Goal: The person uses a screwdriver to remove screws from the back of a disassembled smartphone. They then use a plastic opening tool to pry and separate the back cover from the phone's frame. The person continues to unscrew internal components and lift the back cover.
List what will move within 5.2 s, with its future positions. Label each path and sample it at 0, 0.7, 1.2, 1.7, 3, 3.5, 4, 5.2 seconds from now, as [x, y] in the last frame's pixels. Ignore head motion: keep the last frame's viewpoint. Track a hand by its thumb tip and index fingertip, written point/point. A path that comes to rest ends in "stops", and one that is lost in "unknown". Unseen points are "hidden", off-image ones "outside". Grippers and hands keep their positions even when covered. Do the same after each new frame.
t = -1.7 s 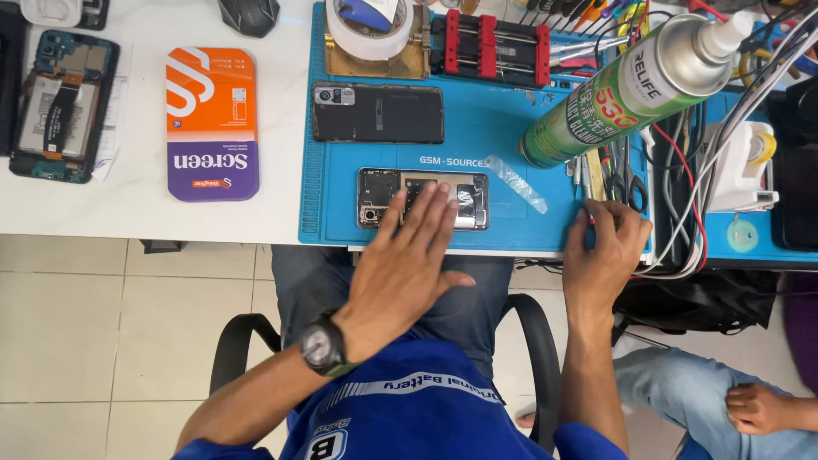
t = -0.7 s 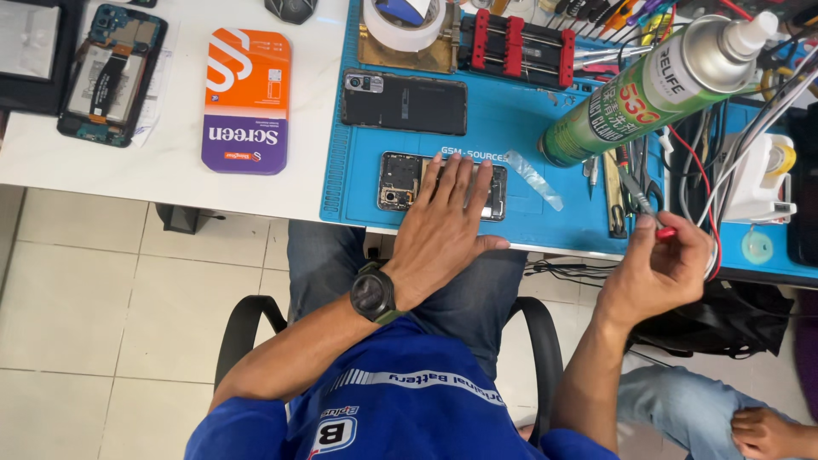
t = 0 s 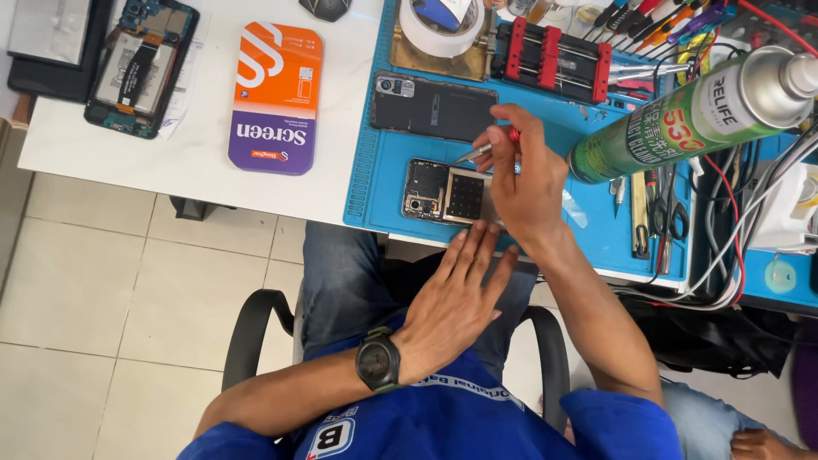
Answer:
silver precision screwdriver with red cap: [484, 149] [473, 148] [466, 147] hidden [465, 135] [450, 146] hidden hidden
left hand: [498, 313]/[515, 247] [499, 316]/[513, 248] [499, 314]/[515, 247] [501, 310]/[514, 247] [442, 122]/[429, 127] [418, 165]/[425, 155] [421, 171]/[424, 160] [443, 163]/[393, 67]
right hand: [496, 139]/[494, 115] [426, 136]/[444, 139] [439, 164]/[442, 129] [428, 155]/[440, 138] [472, 115]/[480, 124] [437, 140]/[445, 125] [446, 149]/[421, 127] [415, 126]/[411, 103]

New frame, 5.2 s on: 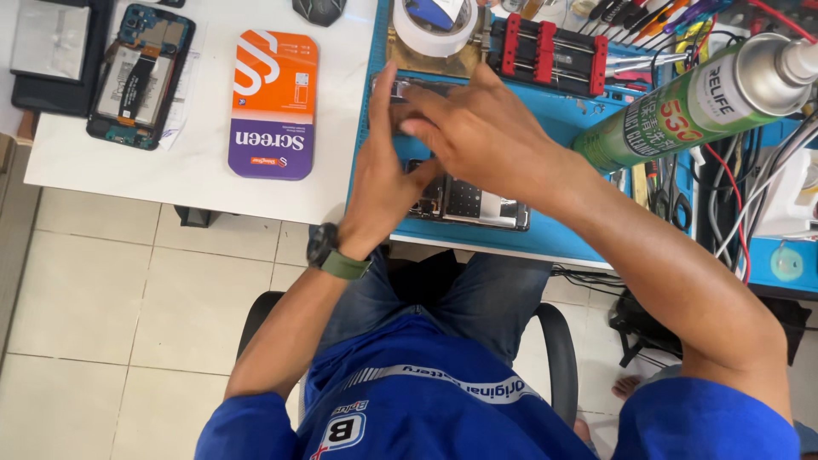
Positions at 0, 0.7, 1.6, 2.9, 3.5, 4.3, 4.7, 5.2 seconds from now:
silver precision screwdriver with red cap: hidden [447, 147] [488, 138] [472, 193] [472, 196] [445, 201] [458, 192] [461, 193]
left hand: [440, 161]/[386, 68] [405, 166]/[409, 124] [418, 161]/[458, 114] [390, 112]/[423, 86] [473, 312]/[478, 262] [482, 317]/[480, 263] [479, 319]/[478, 264] [414, 189]/[415, 170]
right hand: [411, 126]/[406, 102] [434, 127]/[467, 134] [496, 128]/[495, 135] [472, 179]/[483, 192] [477, 189]/[475, 193] [437, 200]/[447, 193] [465, 202]/[443, 173] [439, 203]/[458, 179]

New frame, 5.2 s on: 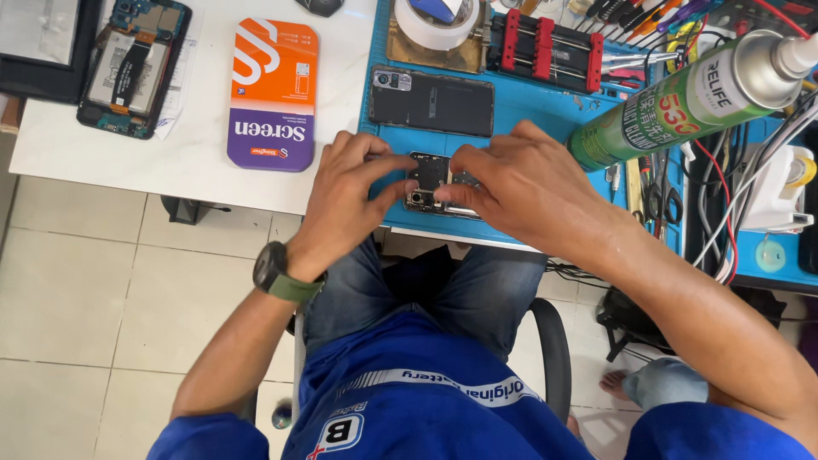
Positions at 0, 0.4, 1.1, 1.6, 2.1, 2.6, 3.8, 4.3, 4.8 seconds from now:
silver precision screwdriver with red cap: [463, 187] [466, 187] [468, 170] [463, 170] hidden hidden [464, 152] [539, 169] [489, 216]
left hand: [415, 184]/[416, 164] [435, 203]/[439, 193] [425, 108]/[433, 103] [423, 144]/[434, 127] [425, 183]/[457, 171] [421, 181]/[444, 180] [445, 170]/[445, 161] [415, 104]/[435, 95] [435, 187]/[446, 176]
right hand: [442, 197]/[460, 173] [469, 182]/[470, 183] [473, 161]/[474, 168] [470, 160]/[474, 166] [466, 160]/[472, 167] [449, 162]/[451, 160] [479, 137]/[474, 149] [520, 165]/[517, 160] [487, 220]/[494, 216]

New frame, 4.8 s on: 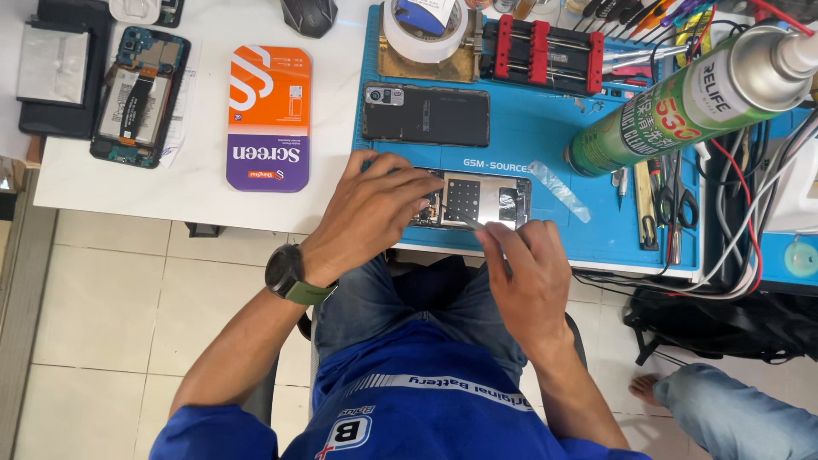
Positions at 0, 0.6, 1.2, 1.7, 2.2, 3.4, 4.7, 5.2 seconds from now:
silver precision screwdriver with red cap: [483, 229] [483, 222] [498, 218] [484, 231] [472, 248] [449, 164] [436, 147] [425, 147]
left hand: [426, 201]/[437, 189] [429, 199]/[450, 191] [402, 112]/[433, 79] [436, 232]/[448, 159] [431, 227]/[438, 153] [415, 234]/[402, 144] stops
right hand: [481, 232]/[488, 228] [485, 218]/[486, 219] [507, 221]/[507, 217] [478, 230]/[483, 219] [445, 229]/[440, 220] [431, 170]/[461, 117] [423, 150]/[437, 117] [400, 136]/[415, 118]

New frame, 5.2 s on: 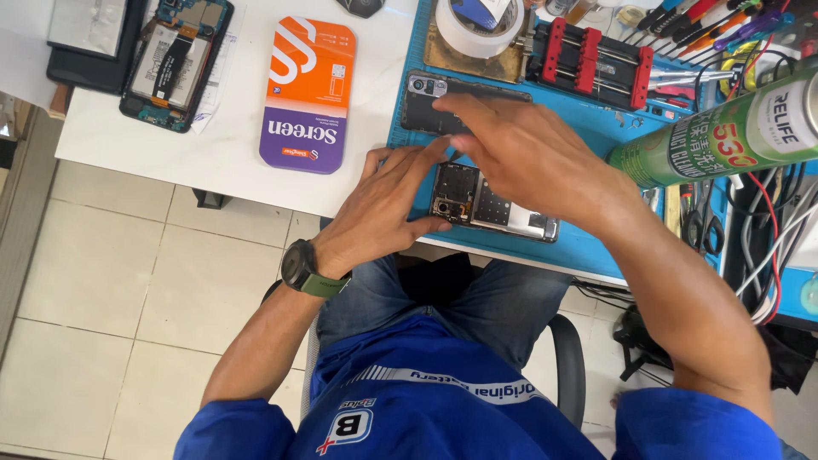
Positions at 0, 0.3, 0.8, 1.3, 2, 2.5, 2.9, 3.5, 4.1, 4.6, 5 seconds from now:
silver precision screwdriver with red cap: [475, 142] [468, 141] [476, 159] [485, 178] [465, 195] hidden hidden hidden hidden hidden hidden
left hand: [448, 228]/[448, 141] [450, 228]/[450, 141] [437, 160]/[467, 118] [413, 167]/[478, 133] [402, 108]/[458, 79] [425, 111]/[477, 88] [433, 124]/[476, 92] [409, 201]/[425, 193] [415, 192]/[434, 197] [397, 195]/[434, 199] [420, 198]/[436, 197]
right hand: [453, 128]/[471, 112] [469, 156]/[447, 121] [452, 140]/[478, 130] [494, 173]/[478, 173] [472, 190]/[464, 194] [454, 188]/[465, 192] [449, 201]/[435, 187] [429, 207]/[448, 186] [469, 196]/[444, 199] [460, 198]/[447, 197] [435, 184]/[447, 188]

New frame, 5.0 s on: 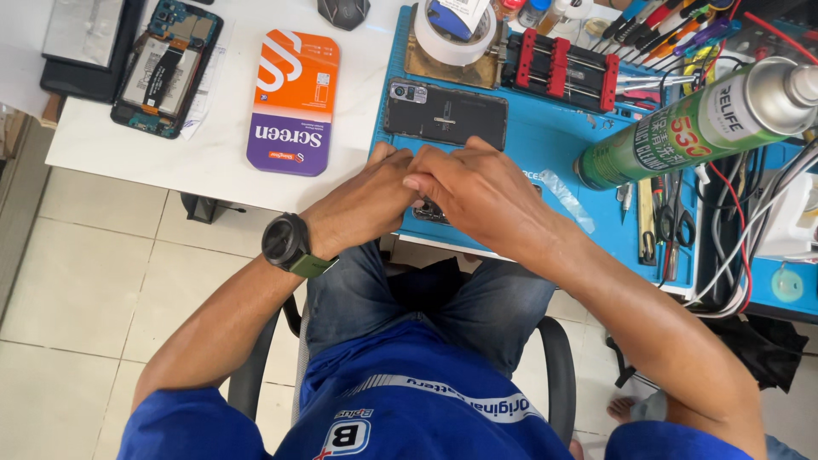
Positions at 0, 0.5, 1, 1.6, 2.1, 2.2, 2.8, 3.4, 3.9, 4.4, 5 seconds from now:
silver precision screwdriver with red cap: hidden hidden [442, 170] hidden hidden hidden [467, 194] [459, 197] hidden hidden hidden
left hand: [403, 200]/[417, 197] [403, 202]/[424, 190] [411, 194]/[427, 179] [421, 190]/[399, 104] [435, 203]/[392, 120] [422, 207]/[403, 129] [413, 207]/[435, 143] [422, 116]/[454, 65] [424, 114]/[443, 65] [413, 202]/[410, 149] [419, 193]/[432, 183]
right hand: [413, 181]/[425, 185] [425, 187]/[422, 181] [437, 185]/[431, 174] [401, 182]/[415, 109] [411, 166]/[417, 108] [436, 177]/[406, 134] [472, 184]/[474, 189] [461, 189]/[468, 191] [441, 187]/[439, 186] [435, 177]/[442, 179] [426, 188]/[444, 175]

